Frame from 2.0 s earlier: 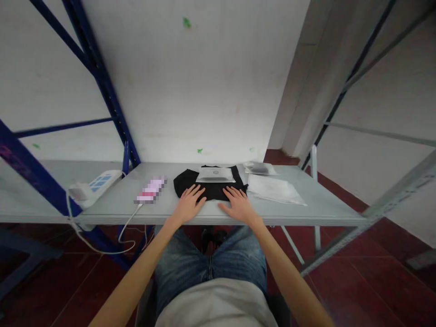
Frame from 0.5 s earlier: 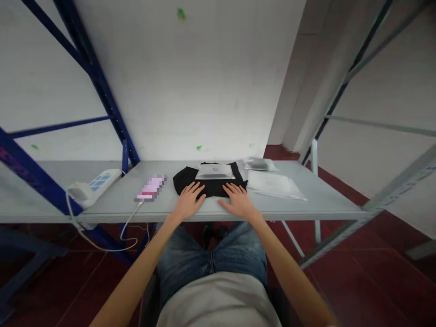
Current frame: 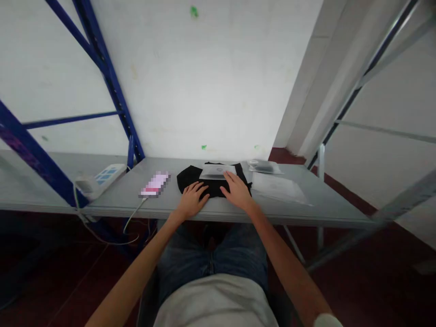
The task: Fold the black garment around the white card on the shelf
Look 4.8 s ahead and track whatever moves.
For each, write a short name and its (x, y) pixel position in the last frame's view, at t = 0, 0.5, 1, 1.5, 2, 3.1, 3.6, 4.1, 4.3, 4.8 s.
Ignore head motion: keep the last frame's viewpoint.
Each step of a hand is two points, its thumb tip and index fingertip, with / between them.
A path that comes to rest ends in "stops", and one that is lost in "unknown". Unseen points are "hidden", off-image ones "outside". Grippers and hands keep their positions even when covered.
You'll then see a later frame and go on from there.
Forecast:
frosted plastic pouch with dark contents: (217, 172) (217, 170) (264, 138) (264, 164) (264, 160) stops
black garment: (213, 185) (213, 185) (213, 185) (213, 185) (213, 185) (218, 177) (220, 170) (218, 167) (211, 168) (216, 171)
left hand: (208, 195)/(208, 187) (206, 195)/(208, 189) (206, 196)/(209, 190) (207, 196)/(209, 189) (181, 174)/(173, 169) (207, 167)/(204, 162) (205, 162)/(207, 160) (198, 174)/(203, 170) (189, 170)/(183, 170) (190, 174)/(194, 171)
right hand: (222, 186)/(223, 173) (220, 176)/(216, 170) (264, 141)/(259, 132) (268, 169)/(263, 162) (221, 187)/(216, 184) (240, 167)/(236, 163) (241, 164)/(238, 164) (244, 180)/(238, 176) (241, 182)/(235, 178) (244, 193)/(239, 188)

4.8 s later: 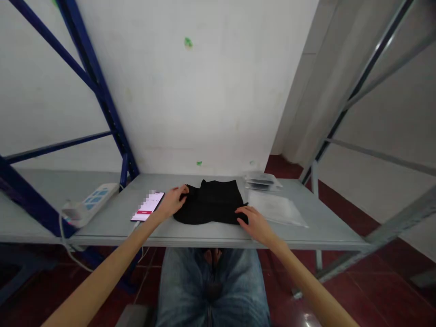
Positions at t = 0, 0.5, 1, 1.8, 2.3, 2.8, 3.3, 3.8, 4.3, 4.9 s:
black garment: (210, 207) (211, 210) (210, 202) (213, 201) (220, 199) (222, 199) (198, 203) (213, 192) (224, 199) (219, 201)
left hand: (185, 196)/(189, 192) (174, 220)/(179, 215) (180, 191)/(180, 190) (179, 189)/(176, 193) (209, 180)/(208, 180) (221, 195)/(217, 187) (185, 208)/(181, 202) (221, 199)/(204, 187) (213, 206)/(219, 198) (208, 209)/(217, 203)
right hand: (240, 217)/(235, 212) (248, 223)/(242, 220) (246, 195)/(244, 195) (190, 206)/(197, 193) (196, 210)/(205, 197) (230, 197)/(228, 192) (196, 197)/(204, 184) (212, 185)/(217, 181) (233, 195)/(231, 187) (221, 200)/(222, 191)

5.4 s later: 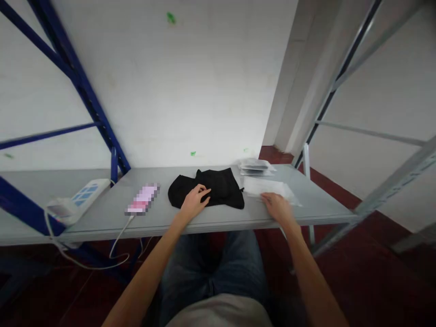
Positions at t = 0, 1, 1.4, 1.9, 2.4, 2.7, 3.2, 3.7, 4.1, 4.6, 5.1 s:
black garment: (216, 187) (210, 198) (210, 198) (210, 198) (210, 198) (210, 198) (213, 193) (216, 189) stops
frosted white plastic bag: (267, 188) (211, 185) (200, 186) (209, 182) (209, 184) (208, 185) (205, 181) (198, 176) (195, 179) stops
left hand: (208, 198)/(212, 191) (198, 192)/(200, 193) (212, 201)/(215, 195) (200, 192)/(201, 191) (203, 197)/(203, 197) (201, 197)/(202, 199) (200, 194)/(201, 194) (198, 187)/(203, 181) (197, 185)/(201, 180) stops
right hand: (264, 198)/(261, 196) (225, 193)/(219, 189) (218, 193)/(211, 192) (229, 185)/(222, 185) (230, 186)/(226, 185) (224, 190)/(222, 184) (207, 191)/(206, 192) (200, 187)/(200, 179) (217, 186)/(226, 184) unknown

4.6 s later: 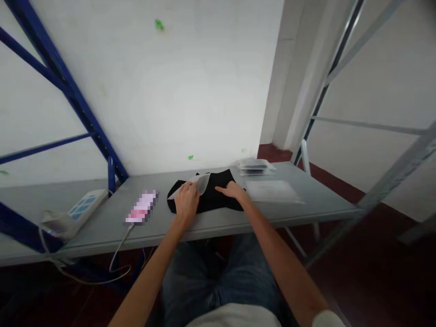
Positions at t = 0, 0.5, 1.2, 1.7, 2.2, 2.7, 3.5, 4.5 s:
black garment: (218, 189) (217, 189) (218, 190) (217, 191) (212, 197) (210, 195) (209, 188) (211, 186)
frosted white plastic bag: (193, 185) (192, 186) (199, 183) (200, 182) (209, 185) (207, 184) (209, 184) (211, 184)
left hand: (196, 189)/(199, 183) (197, 192)/(199, 183) (207, 196)/(211, 182) (208, 197)/(213, 183) (196, 198)/(204, 192) (204, 196)/(205, 193) (201, 193)/(201, 193) (189, 193)/(187, 189)

